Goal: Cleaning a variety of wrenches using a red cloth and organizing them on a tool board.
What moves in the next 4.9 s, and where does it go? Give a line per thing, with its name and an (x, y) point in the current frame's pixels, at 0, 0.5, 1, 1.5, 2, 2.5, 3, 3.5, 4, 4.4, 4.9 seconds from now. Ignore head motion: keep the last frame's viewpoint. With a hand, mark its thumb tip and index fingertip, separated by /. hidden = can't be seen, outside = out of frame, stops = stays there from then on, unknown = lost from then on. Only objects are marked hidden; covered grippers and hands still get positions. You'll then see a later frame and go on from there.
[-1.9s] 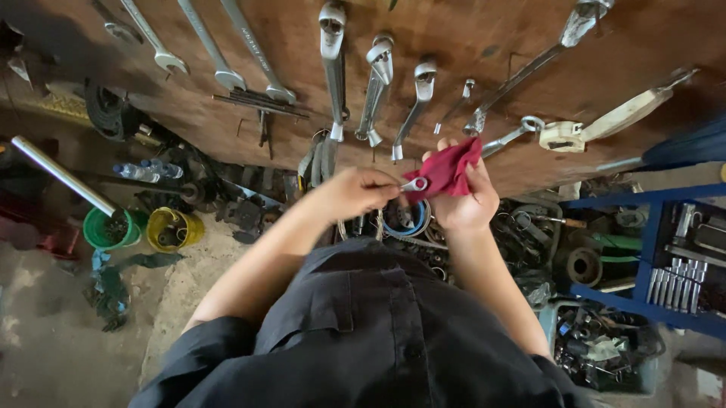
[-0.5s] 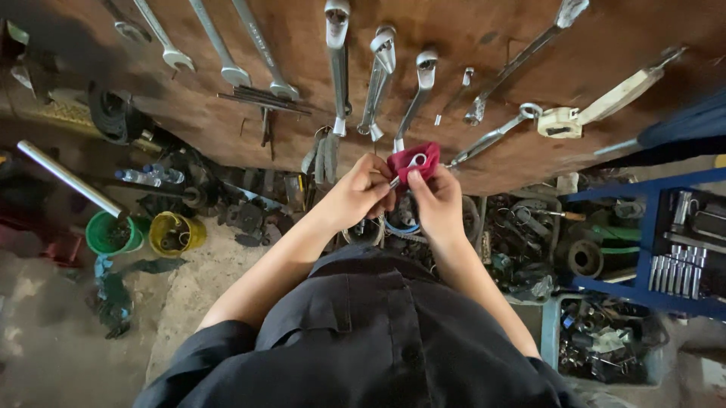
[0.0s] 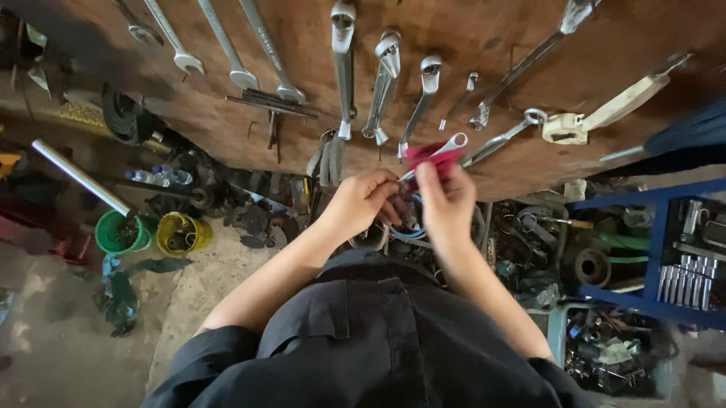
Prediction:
red cloth: (431, 160) (456, 136) (424, 152) (468, 132) (420, 162) (415, 164) (455, 121) (414, 158) (470, 127) (437, 139) (431, 192)
small silver combination wrench: (429, 160) (432, 164) (443, 142) (441, 154) (426, 146) (389, 147) (429, 167) (375, 141) (405, 144) (407, 151) (386, 183)
left hand: (396, 187)/(402, 193) (404, 179)/(410, 197) (409, 175)/(415, 181) (409, 185)/(411, 170) (395, 161)/(389, 156) (376, 135)/(379, 129) (399, 201)/(404, 203) (347, 122)/(355, 120) (376, 170)/(382, 173) (378, 177)/(385, 175) (351, 182)/(356, 176)
right hand: (428, 165)/(421, 165) (462, 139)/(451, 137) (429, 159)/(420, 155) (471, 136)/(464, 130) (417, 170)/(409, 165) (414, 173)/(414, 174) (453, 122)/(453, 129) (415, 162)/(415, 165) (481, 117)/(469, 116) (453, 139)/(441, 132) (433, 199)/(429, 195)

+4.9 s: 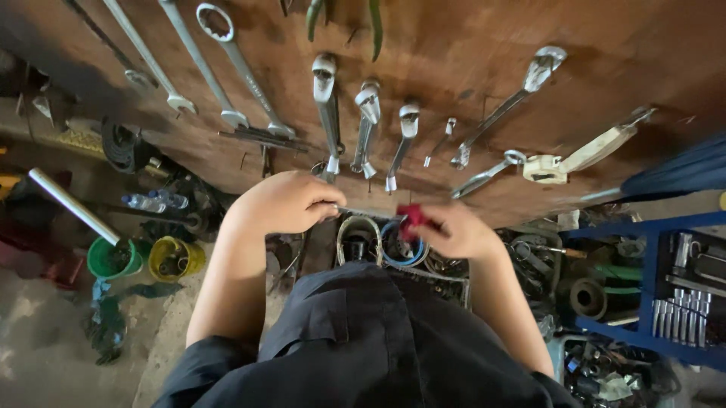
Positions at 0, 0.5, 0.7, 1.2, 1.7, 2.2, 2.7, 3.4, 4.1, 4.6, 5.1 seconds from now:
red cloth: (412, 221) (437, 210) (490, 195) (533, 173) (557, 137) (518, 137) (666, 26) (677, 24) (638, 112) (621, 115) (609, 120)
small silver combination wrench: (369, 213) (437, 184) (521, 161) (598, 115) (635, 55) (548, 30) outside outside outside outside outside
silver combination wrench: hidden outside outside outside outside (577, 42) outside (551, 24) outside outside outside
slim silver combination wrench: hidden hidden hidden hidden hidden outside outside outside outside outside (690, 19)
left hand: (334, 212)/(341, 206) (449, 161)/(451, 143) (626, 23)/outside outside outside (572, 84)/(578, 81) (549, 24)/(556, 33) (551, 51)/(553, 59) outside outside outside
right hand: (414, 228)/(411, 224) (443, 216)/(438, 209) (492, 200)/(490, 195) (553, 168)/(553, 157) (581, 122)/(573, 111) (525, 135)/(514, 116) (633, 43)/(683, 7) (658, 3)/outside (621, 88)/(641, 73) (595, 94)/(614, 85) (580, 102)/(581, 106)

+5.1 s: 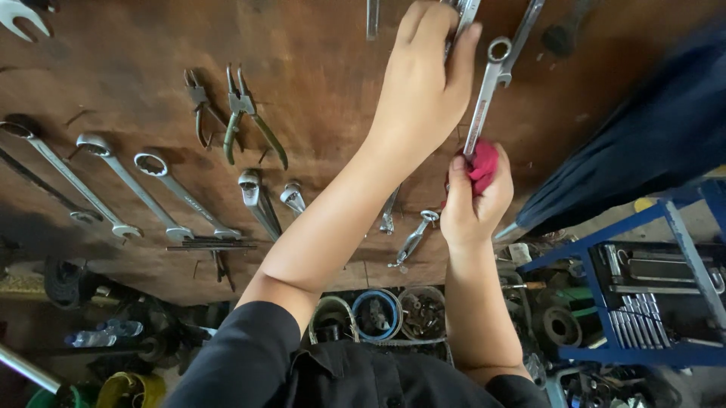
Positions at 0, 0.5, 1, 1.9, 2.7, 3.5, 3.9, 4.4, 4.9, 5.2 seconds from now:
red cloth: (481, 165) (433, 219) (351, 292) (317, 388) (273, 387) (318, 360) (296, 367) (293, 368) outside (287, 372)
small silver combination wrench: (456, 16) (449, 57) hidden hidden hidden hidden hidden hidden hidden hidden
silver combination wrench: (467, 16) (462, 59) hidden hidden hidden hidden hidden hidden hidden hidden
slim silver combination wrench: (483, 104) (428, 169) (326, 271) (259, 365) (207, 398) (223, 374) (237, 404) (246, 403) (256, 398) (262, 395)
left hand: (470, 33)/(456, 35) (409, 177)/(417, 161) (332, 267)/(341, 259) (268, 357)/(275, 360) (232, 369)/(233, 364) (242, 362)/(240, 360) (250, 394)/(253, 388) (262, 403)/(270, 387) outside (278, 396)/(287, 388)
right hand: (458, 158)/(460, 160) (414, 216)/(415, 207) (356, 296)/(347, 273) (321, 369)/(303, 370) (296, 380)/(286, 375) (326, 353)/(314, 348) (296, 359)/(288, 347) (300, 368)/(293, 355) (288, 407)/(280, 395) (289, 373)/(287, 358)

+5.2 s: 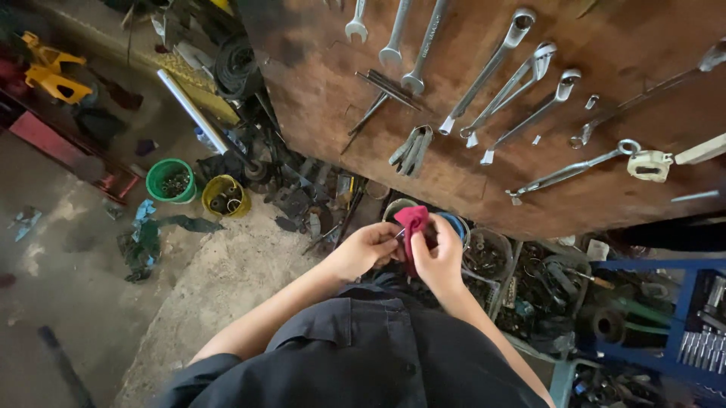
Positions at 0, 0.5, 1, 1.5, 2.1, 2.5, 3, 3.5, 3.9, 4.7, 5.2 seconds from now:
red cloth: (412, 230) (397, 243) (431, 222) (423, 235) (423, 239) (419, 235) (445, 230) (430, 236) (427, 233) (462, 211) (478, 198)
slim silver combination wrench: (399, 233) (370, 221) (408, 232) (424, 228) (436, 226) (434, 222) (427, 231) (438, 228) (445, 216) (448, 165) (444, 155)
left hand: (394, 245)/(403, 243) (350, 215)/(344, 217) (388, 251)/(390, 257) (403, 244)/(402, 246) (409, 241)/(413, 241) (403, 241)/(411, 243) (407, 245)/(404, 256) (410, 240)/(401, 251) (418, 234)/(422, 243) (443, 147)/(445, 146) (426, 122)/(430, 124)
right hand: (414, 231)/(416, 218) (408, 236)/(405, 226) (439, 219)/(437, 216) (436, 230)/(428, 225) (440, 232)/(433, 226) (435, 231)/(428, 224) (458, 223)/(452, 218) (444, 228)/(442, 222) (442, 227)/(439, 218) (466, 210)/(467, 200) (492, 195)/(485, 186)

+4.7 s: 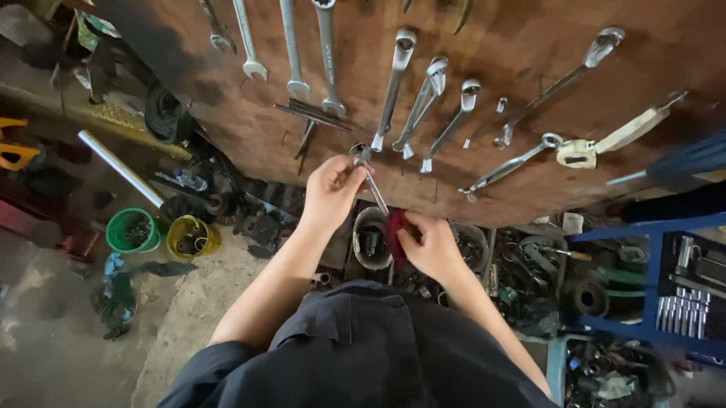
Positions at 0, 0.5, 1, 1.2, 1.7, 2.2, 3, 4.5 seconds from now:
red cloth: (397, 233) (418, 212) (438, 192) (459, 185) (418, 220) (483, 178) (444, 211) outside
slim silver combination wrench: (374, 189) (372, 177) (408, 170) (418, 215) (409, 173) (448, 200) (451, 158) (444, 124)
left hand: (365, 173)/(368, 169) (346, 147)/(351, 148) (383, 166)/(380, 165) (408, 201)/(407, 203) (394, 141)/(397, 146) (433, 209)/(438, 210) (449, 125)/(452, 123) (451, 125)/(456, 139)
right hand: (401, 231)/(401, 220) (430, 207)/(423, 198) (449, 185)/(440, 180) (472, 175)/(459, 175) (435, 211)/(427, 211) (499, 172)/(487, 167) (452, 211)/(446, 214) outside

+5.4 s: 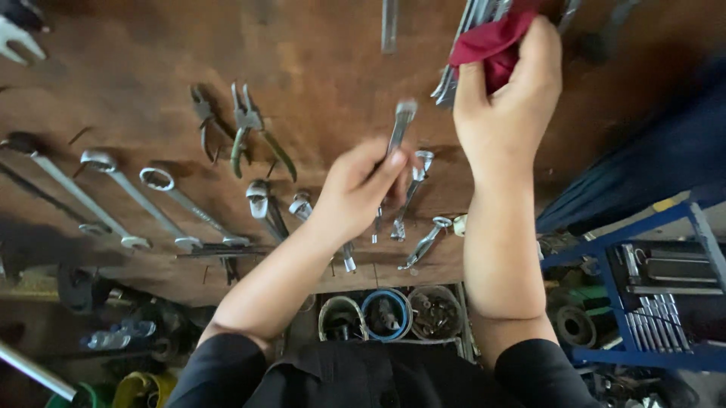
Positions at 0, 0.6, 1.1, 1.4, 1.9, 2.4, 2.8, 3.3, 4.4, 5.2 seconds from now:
red cloth: (491, 48) (459, 56) (446, 44) (445, 40) (456, 36) (487, 73) (485, 75) (450, 132) (439, 151) (472, 84)
small silver combination wrench: (492, 34) (492, 34) (492, 34) (492, 34) (492, 34) (492, 34) (493, 32) (442, 72) (413, 153) (405, 118)
silver combination wrench: hidden (451, 15) outside outside (470, 9) (506, 46) (502, 49) (458, 114) (420, 146) (414, 124)
slim silver combination wrench: (394, 147) (412, 42) (407, 13) (416, 0) outside (460, 10) (469, 26) (430, 81) (404, 156) (393, 120)
left hand: (400, 155)/(413, 167) (418, 58)/(424, 78) (414, 27)/(421, 34) (422, 20)/(430, 25) (437, 14)/outside (469, 11)/(479, 17) (477, 38)/(478, 47) (438, 95)/(458, 93) (415, 171)/(421, 168) (401, 141)/(414, 138)
right hand: (469, 46)/(499, 32) (446, 62)/(456, 48) (436, 56)/(448, 39) (439, 55)/(460, 24) (448, 51)/(472, 18) (480, 83)/(514, 46) (478, 95)/(507, 57) (449, 141)/(466, 108) (427, 165)/(455, 128) (455, 94)/(493, 67)

